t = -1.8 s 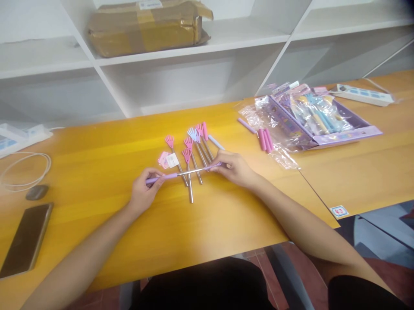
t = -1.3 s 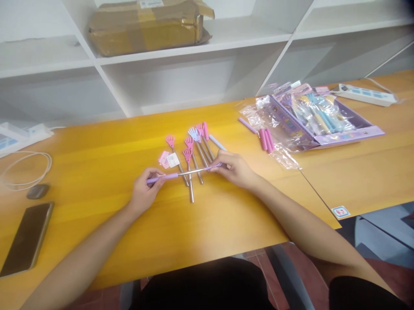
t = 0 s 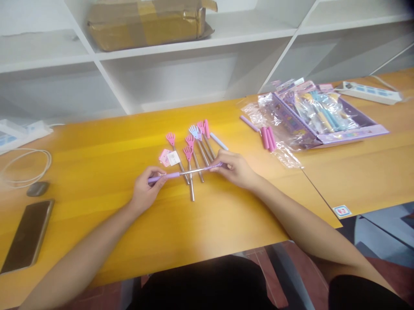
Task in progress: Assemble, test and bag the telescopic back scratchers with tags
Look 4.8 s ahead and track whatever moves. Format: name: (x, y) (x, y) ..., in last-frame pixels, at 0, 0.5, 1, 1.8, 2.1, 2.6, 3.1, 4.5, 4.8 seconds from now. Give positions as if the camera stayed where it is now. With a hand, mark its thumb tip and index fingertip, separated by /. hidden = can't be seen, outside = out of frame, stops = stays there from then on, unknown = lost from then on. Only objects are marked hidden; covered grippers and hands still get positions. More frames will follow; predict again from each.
left hand: (166, 177)/(163, 175) (167, 178)/(164, 176) (168, 180)/(165, 177) (169, 181)/(167, 178) (169, 181)/(166, 179) (169, 183)/(164, 184) (170, 184)/(166, 185) (176, 185)/(172, 185) (167, 176)/(165, 172)
right hand: (211, 169)/(211, 170) (209, 171)/(210, 172) (208, 172)/(209, 174) (206, 174)/(208, 176) (206, 175)/(207, 176) (205, 176)/(206, 177) (204, 177)/(206, 178) (204, 177)/(206, 177) (208, 165)/(210, 161)

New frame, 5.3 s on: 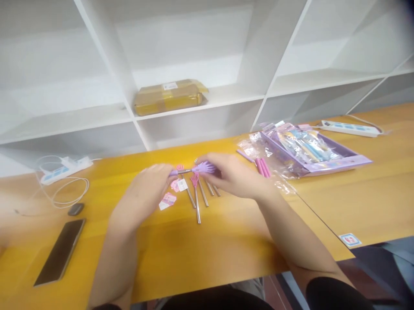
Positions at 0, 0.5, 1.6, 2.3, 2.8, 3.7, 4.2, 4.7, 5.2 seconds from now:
purple telescopic back scratcher: (179, 171) (180, 171) (179, 139) (188, 139) (192, 137) (188, 141) (192, 166) (187, 168) (184, 166)
left hand: (174, 176)/(169, 184) (177, 175)/(179, 178) (117, 149)/(119, 152) (120, 150)/(118, 151) (127, 151)/(121, 154) (117, 154)/(115, 156) (182, 167)/(183, 167) (185, 170)/(185, 169) (179, 168)/(180, 168)
right hand: (201, 173)/(198, 169) (196, 170)/(193, 172) (256, 127)/(246, 132) (275, 127)/(266, 126) (280, 127)/(276, 123) (278, 128)/(276, 126) (210, 157)/(210, 158) (202, 165)/(204, 165) (196, 166)/(195, 165)

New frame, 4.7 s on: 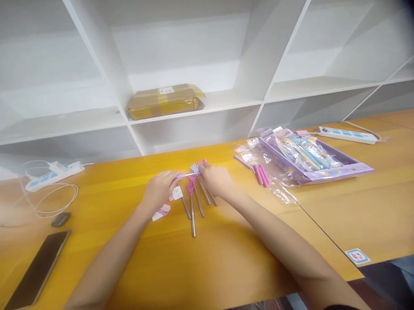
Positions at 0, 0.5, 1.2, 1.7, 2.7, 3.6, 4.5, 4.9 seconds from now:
purple telescopic back scratcher: (183, 176) (180, 174) (180, 175) (180, 174) (191, 146) (194, 144) (187, 148) (180, 177)
left hand: (180, 178)/(181, 177) (174, 176)/(175, 175) (173, 178)/(174, 181) (173, 177)/(173, 181) (122, 160)/(124, 156) (120, 158)/(122, 154) (125, 160)/(125, 158) (171, 181)/(174, 184)
right hand: (199, 173)/(200, 172) (192, 173)/(191, 172) (190, 175)/(191, 174) (197, 173)/(195, 174) (271, 136)/(270, 134) (273, 132)/(271, 132) (259, 135)/(256, 137) (199, 172)/(198, 176)

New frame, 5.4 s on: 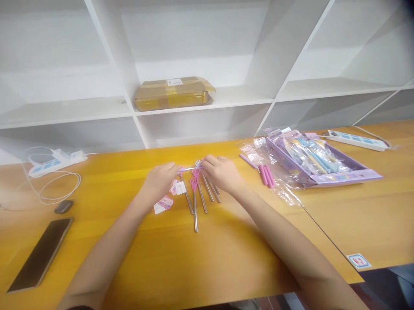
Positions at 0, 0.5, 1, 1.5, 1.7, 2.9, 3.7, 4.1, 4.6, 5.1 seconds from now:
purple telescopic back scratcher: (184, 170) (184, 170) (185, 170) (183, 172) (183, 173) (194, 143) (192, 138) (190, 136) (194, 140) (189, 162)
left hand: (176, 173)/(179, 174) (176, 174)/(178, 175) (178, 173)/(175, 175) (174, 175)/(173, 179) (174, 175)/(173, 180) (126, 154)/(125, 156) (122, 147)/(116, 143) (98, 146)/(94, 136) (88, 145)/(91, 147) (159, 167)/(166, 164)
right hand: (202, 166)/(204, 169) (201, 167)/(203, 169) (201, 169)/(201, 170) (195, 173)/(198, 174) (194, 174)/(197, 176) (275, 137)/(272, 139) (278, 133)/(274, 132) (282, 131)/(279, 130) (285, 129)/(282, 128) (217, 155)/(212, 157)

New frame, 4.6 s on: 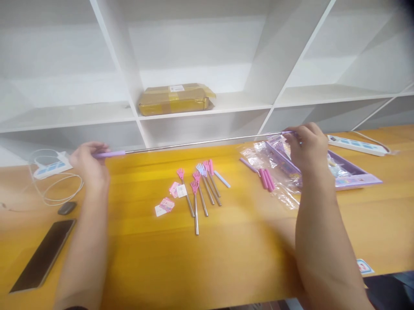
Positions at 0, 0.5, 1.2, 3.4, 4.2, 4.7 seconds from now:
purple telescopic back scratcher: (195, 144) (190, 165) (194, 164) (192, 176) (195, 182) (191, 172)
clear plastic bag: hidden hidden hidden (277, 147) (194, 161) (186, 162)
left hand: (95, 148)/(97, 150) (162, 169)/(168, 166) (182, 171)/(179, 176) (195, 181)/(190, 189) (207, 193)/(205, 193) (204, 189)/(196, 196)
right hand: (284, 134)/(281, 133) (217, 158)/(213, 161) (209, 159)/(210, 165) (278, 156)/(278, 156) (197, 170)/(194, 160) (191, 171)/(188, 178)

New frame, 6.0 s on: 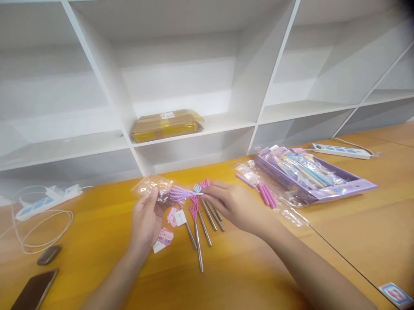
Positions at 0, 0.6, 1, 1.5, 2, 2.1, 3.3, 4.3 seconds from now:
purple telescopic back scratcher: (201, 195) (201, 196) (200, 198) (193, 201) (172, 194) (167, 195) (175, 188) (184, 175)
clear plastic bag: (154, 189) (168, 193) (171, 196) (173, 195) (162, 192) (156, 190) (168, 175) (183, 165)
left hand: (158, 187)/(164, 192) (172, 194)/(182, 197) (180, 197)/(184, 199) (183, 197)/(187, 200) (182, 199)/(181, 189) (188, 202)/(186, 193) (196, 216)/(201, 217) unknown
right hand: (204, 196)/(202, 200) (201, 196)/(200, 205) (201, 199)/(200, 172) (197, 206)/(197, 183) (197, 202)/(202, 206) (193, 208)/(199, 205) (194, 225)/(185, 215) (196, 221)/(183, 217)

